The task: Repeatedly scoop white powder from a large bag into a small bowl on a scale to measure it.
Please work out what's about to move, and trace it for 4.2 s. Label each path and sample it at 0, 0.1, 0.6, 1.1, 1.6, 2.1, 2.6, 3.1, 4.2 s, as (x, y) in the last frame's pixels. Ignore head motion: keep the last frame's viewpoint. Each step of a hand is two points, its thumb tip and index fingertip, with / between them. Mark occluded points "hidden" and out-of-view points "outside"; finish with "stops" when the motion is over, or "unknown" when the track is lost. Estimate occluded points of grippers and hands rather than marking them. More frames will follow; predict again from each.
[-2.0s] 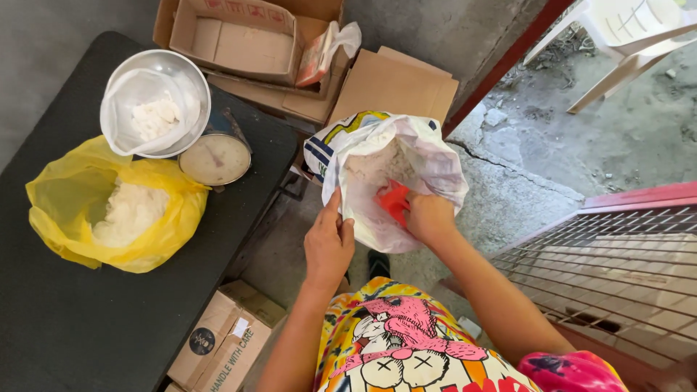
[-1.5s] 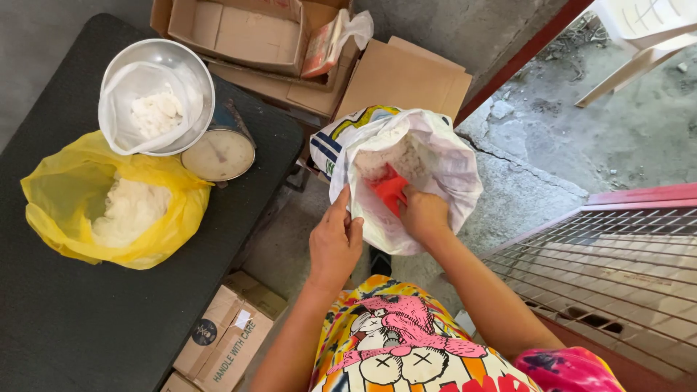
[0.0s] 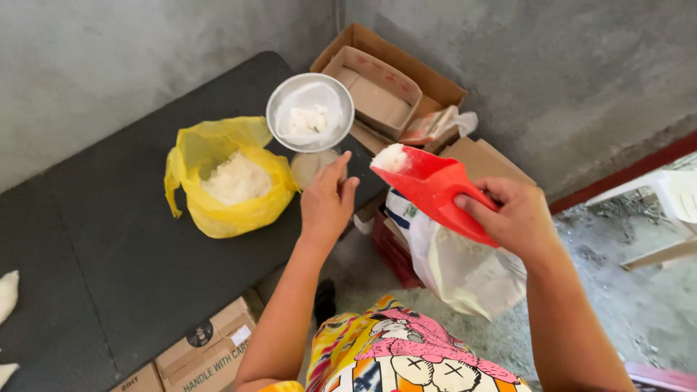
red plastic scoop: (431, 191) (405, 167) (311, 103) (313, 89) (388, 141) (521, 238) (460, 228) (473, 238) (460, 245)
left hand: (355, 181)/(349, 152) (330, 169)/(323, 144) (291, 134)/(286, 110) (292, 128)/(288, 107) (303, 136)/(296, 109) (427, 207)/(426, 188) (440, 232)/(439, 215) (434, 228)/(434, 211) (441, 232)/(439, 214)
right hand: (462, 200)/(467, 192) (431, 177)/(438, 167) (327, 106)/(329, 103) (334, 91)/(333, 90) (411, 153)/(420, 149) (549, 260)/(554, 257) (467, 241)/(476, 239) (483, 254)/(491, 251) (471, 263)/(477, 257)

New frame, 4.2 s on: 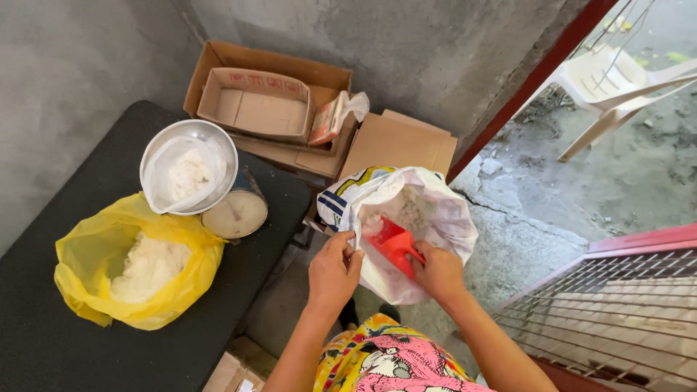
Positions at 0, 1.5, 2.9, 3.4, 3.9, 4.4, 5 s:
red plastic scoop: (393, 243) (233, 209) (254, 183) (440, 235) (429, 230) (420, 217) (395, 210)
left hand: (360, 253)/(351, 235) (173, 215)/(144, 191) (173, 205)/(150, 187) (333, 233)/(325, 216) (385, 253)/(373, 227) (384, 250)/(370, 224) (372, 250)/(365, 227)
right hand: (410, 257)/(414, 247) (259, 214)/(267, 199) (281, 197)/(291, 186) (473, 250)/(475, 244) (442, 243)/(448, 234) (436, 230)/(438, 226) (412, 219)/(411, 217)

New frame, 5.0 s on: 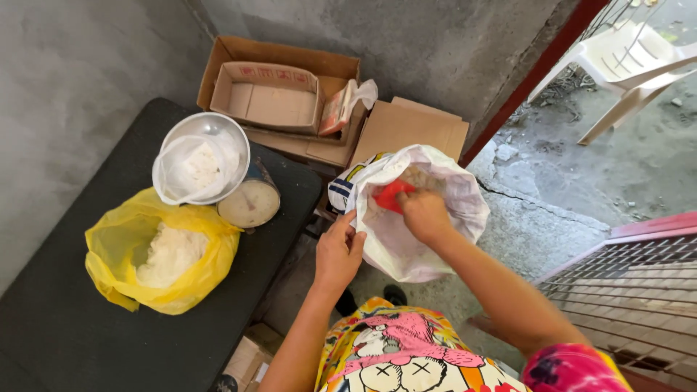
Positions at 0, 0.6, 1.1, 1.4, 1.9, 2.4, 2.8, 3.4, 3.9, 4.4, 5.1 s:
red plastic scoop: (391, 196) (405, 212) (417, 224) (409, 238) (398, 222) (395, 220) (403, 235) (340, 224) (197, 195) (159, 186) (167, 169)
left hand: (364, 235)/(357, 212) (358, 236)/(353, 215) (354, 237)/(350, 217) (358, 237)/(353, 216) (358, 238)/(353, 216) (356, 238)/(349, 217) (344, 235)/(332, 216) (271, 242)/(257, 224) (168, 226)/(136, 211) (159, 205)/(147, 187) (151, 218)/(133, 197)
right hand: (407, 205)/(407, 203) (416, 217)/(418, 218) (432, 214)/(434, 215) (420, 238)/(422, 230) (412, 232)/(415, 225) (408, 230)/(411, 222) (424, 246)/(431, 236) (377, 231)/(380, 218) (219, 192)/(220, 177) (168, 175)/(167, 176) (189, 165)/(191, 161)

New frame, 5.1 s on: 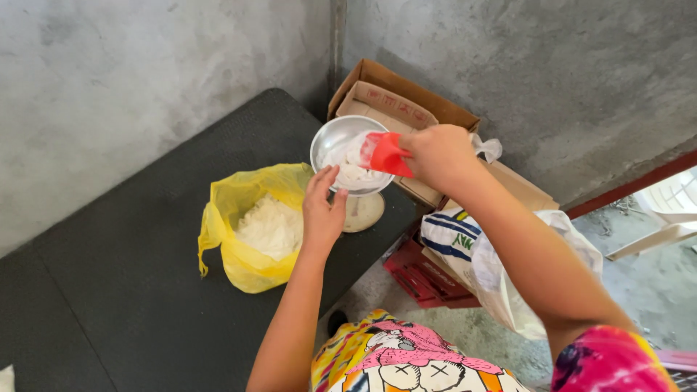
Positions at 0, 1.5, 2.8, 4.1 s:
red plastic scoop: (387, 154) (560, 285) (535, 284) (525, 267)
left hand: (343, 191)/(338, 167) (539, 292)/(534, 264) (530, 286)/(529, 261) (529, 286)/(531, 262)
right hand: (412, 158)/(414, 155) (572, 302)/(577, 294) (555, 295)/(553, 291) (540, 283)/(541, 278)

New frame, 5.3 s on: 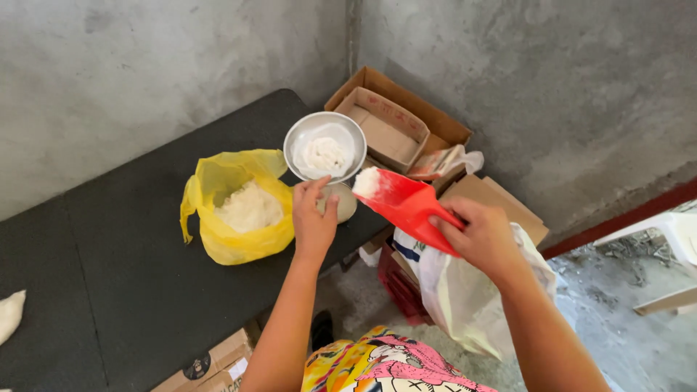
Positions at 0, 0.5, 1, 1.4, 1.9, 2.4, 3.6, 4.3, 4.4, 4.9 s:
red plastic scoop: (405, 206) (320, 151) (336, 141) (392, 175) (537, 312) (445, 274) (440, 275) (487, 290) (500, 292) (410, 220)
left hand: (335, 198)/(331, 179) (312, 169)/(304, 146) (300, 157)/(296, 136) (333, 171)/(330, 148) (431, 261)/(425, 236) (446, 283)/(449, 253) (444, 282)/(443, 253) (430, 270)/(424, 242) (427, 268)/(422, 240) (354, 217)/(344, 193)
right hand: (436, 219)/(441, 208) (341, 152)/(342, 152) (360, 154)/(368, 147) (420, 191)/(425, 188) (566, 326)/(566, 326) (448, 282)/(450, 279) (441, 286)/(448, 283) (505, 308)/(514, 301) (522, 313)/(531, 305) (435, 234)/(445, 223)

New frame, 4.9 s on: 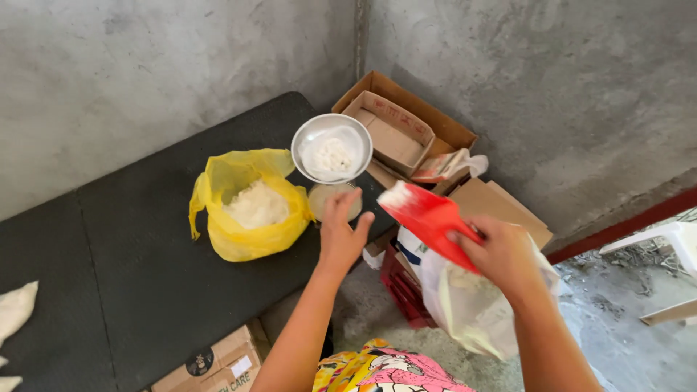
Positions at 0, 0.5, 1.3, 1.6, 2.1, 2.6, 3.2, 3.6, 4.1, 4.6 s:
red plastic scoop: (428, 220) (323, 145) (452, 238) (525, 302) (472, 282) (459, 280) hidden hidden hidden hidden
small clear plastic bag of white powder: (331, 154) (331, 154) (331, 154) (331, 154) (331, 154) (331, 154) (339, 139) (356, 138) (349, 140) (347, 138)
left hand: (371, 217)/(361, 193) (320, 181)/(308, 154) (413, 268)/(412, 233) (443, 289)/(438, 253) (440, 314)/(429, 276) (351, 241)/(340, 210) (299, 141)/(301, 135) (331, 122)/(335, 115) (359, 149)/(339, 131) (354, 146)/(359, 147)
right hand: (453, 234)/(462, 224) (342, 153)/(348, 150) (470, 258)/(476, 262) (543, 325)/(547, 326) (477, 300)/(487, 288) (372, 235)/(375, 213) (369, 123)/(372, 111) (336, 151)/(338, 135) (334, 106)/(331, 101) (326, 121)/(327, 117)

